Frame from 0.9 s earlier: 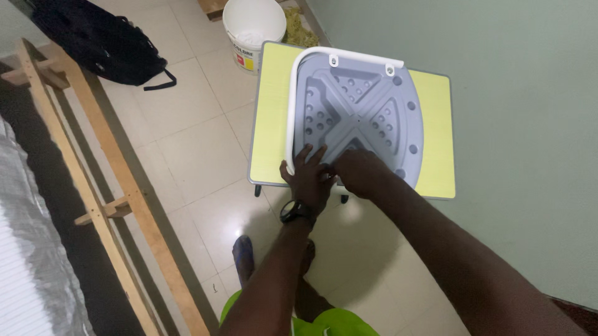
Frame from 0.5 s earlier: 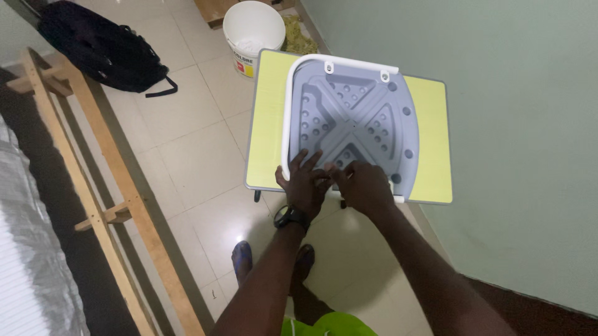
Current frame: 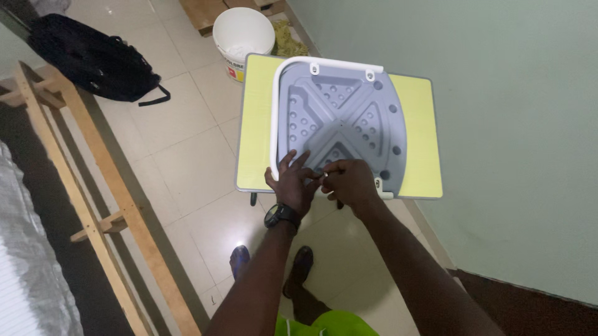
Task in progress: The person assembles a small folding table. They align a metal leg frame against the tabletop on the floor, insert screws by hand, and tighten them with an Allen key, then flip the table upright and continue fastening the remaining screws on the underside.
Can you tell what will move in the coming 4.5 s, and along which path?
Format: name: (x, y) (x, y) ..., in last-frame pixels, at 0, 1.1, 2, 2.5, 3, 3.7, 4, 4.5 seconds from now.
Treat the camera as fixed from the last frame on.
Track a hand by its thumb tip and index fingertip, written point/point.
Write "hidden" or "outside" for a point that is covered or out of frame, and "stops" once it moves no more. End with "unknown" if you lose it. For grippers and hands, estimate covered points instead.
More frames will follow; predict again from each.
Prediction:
left hand: (321, 183)/(318, 179) (317, 186)/(314, 180) (289, 178)/(264, 157) (288, 178)/(264, 157) (289, 180)/(263, 157) stops
right hand: (323, 178)/(323, 172) (333, 163)/(334, 168) (337, 172)/(333, 172) (328, 174)/(328, 173) (325, 178)/(329, 180) (322, 166)/(329, 173) (320, 174)/(330, 163) (331, 165)/(331, 155)

